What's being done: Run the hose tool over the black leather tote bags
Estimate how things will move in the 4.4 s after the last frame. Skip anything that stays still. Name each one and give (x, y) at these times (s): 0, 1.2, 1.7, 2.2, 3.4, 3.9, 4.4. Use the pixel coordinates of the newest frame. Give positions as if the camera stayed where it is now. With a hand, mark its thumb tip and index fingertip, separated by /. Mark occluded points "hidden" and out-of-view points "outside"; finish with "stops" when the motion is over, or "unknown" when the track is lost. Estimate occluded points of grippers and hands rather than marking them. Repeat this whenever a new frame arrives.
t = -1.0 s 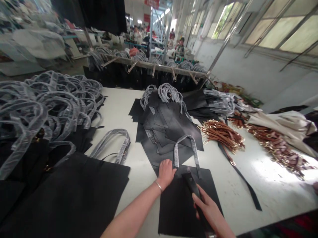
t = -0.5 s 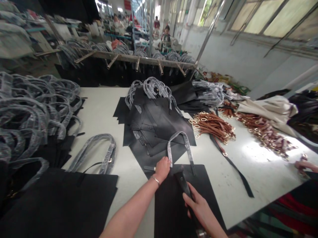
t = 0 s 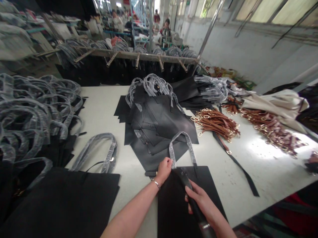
black hose tool with flat nozzle: (189, 189) (224, 191) (217, 189) (212, 199) (174, 194) (218, 226) outside
black leather tote bag with wrapped handle: (185, 200) (194, 199) (193, 199) (191, 201) (197, 201) (185, 203) (178, 204)
left hand: (171, 160)/(172, 163) (177, 174)/(175, 168) (177, 174)/(175, 168) (171, 181)/(169, 172) (165, 182)/(163, 175) (164, 178)/(159, 175) (153, 178)/(149, 175)
right hand: (185, 186)/(183, 179) (214, 173)/(217, 177) (210, 179)/(209, 176) (210, 198)/(208, 187) (170, 194)/(171, 179) (214, 230)/(214, 208) outside

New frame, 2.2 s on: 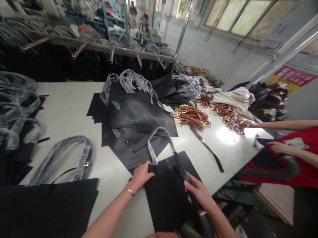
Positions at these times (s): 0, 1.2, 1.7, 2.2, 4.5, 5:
black hose tool with flat nozzle: (187, 182) (154, 185) (192, 202) (210, 235) hidden (214, 217)
black leather tote bag with wrapped handle: (171, 188) (176, 187) (164, 190) (157, 192) hidden (166, 202)
left hand: (153, 175)/(151, 166) (146, 177)/(145, 170) (146, 172)/(141, 172) (134, 176)/(131, 173) unknown
right hand: (185, 181)/(184, 172) (150, 186)/(151, 172) (188, 206)/(189, 189) (211, 235)/(208, 219) unknown

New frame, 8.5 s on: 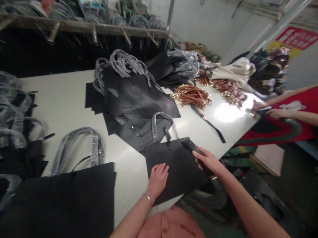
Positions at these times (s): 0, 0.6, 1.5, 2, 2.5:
black hose tool with flat nozzle: (195, 151) (203, 169) (190, 165) (182, 162) (181, 167)
black leather tote bag with wrapped handle: (174, 171) (175, 167) (175, 149) (177, 157) (174, 163)
left hand: (167, 174)/(170, 168) (168, 173)/(168, 163) (163, 149)/(159, 148) (161, 154)/(162, 161) (163, 159)/(166, 164)
right hand: (194, 153)/(192, 147) (204, 172)/(201, 164) unknown

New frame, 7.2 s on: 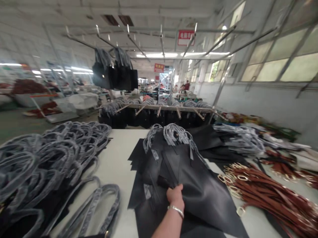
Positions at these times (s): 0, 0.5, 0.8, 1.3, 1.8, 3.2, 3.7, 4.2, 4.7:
stack of black leather tote bags: (186, 188) outside outside hidden hidden hidden hidden hidden hidden
black leather tote bag with wrapped handle: (204, 198) outside outside outside outside hidden hidden outside outside
left hand: (181, 186)/(179, 186) outside unknown

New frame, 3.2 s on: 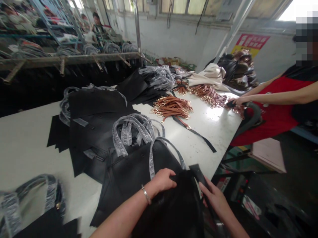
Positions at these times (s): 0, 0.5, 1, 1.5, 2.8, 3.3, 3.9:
black hose tool with flat nozzle: (203, 184) (193, 184) (183, 168) (179, 164) (178, 193) (172, 185) (178, 181)
black leather tote bag with wrapped handle: (171, 208) (172, 204) (164, 188) (163, 189) (159, 206) (159, 205) (157, 204)
left hand: (173, 186)/(177, 180) (171, 173)/(166, 165) (164, 154)/(162, 152) (164, 158)/(168, 158) (166, 183)/(160, 173) (163, 183)/(159, 170) (150, 174)/(151, 168)
right hand: (200, 183)/(202, 176) (193, 187)/(195, 178) (185, 176)/(186, 165) (179, 167)/(177, 158) (179, 199)/(177, 186) (175, 192)/(173, 180) (174, 181)/(175, 173)

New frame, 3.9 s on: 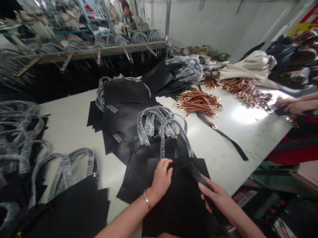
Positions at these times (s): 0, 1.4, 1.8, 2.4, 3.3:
black hose tool with flat nozzle: (201, 182) (158, 174) (156, 173) (165, 172) (167, 179)
right hand: (198, 181)/(196, 172) (155, 177)/(158, 167) (153, 176)/(157, 166) (161, 175)/(164, 164) (165, 183)/(164, 170)

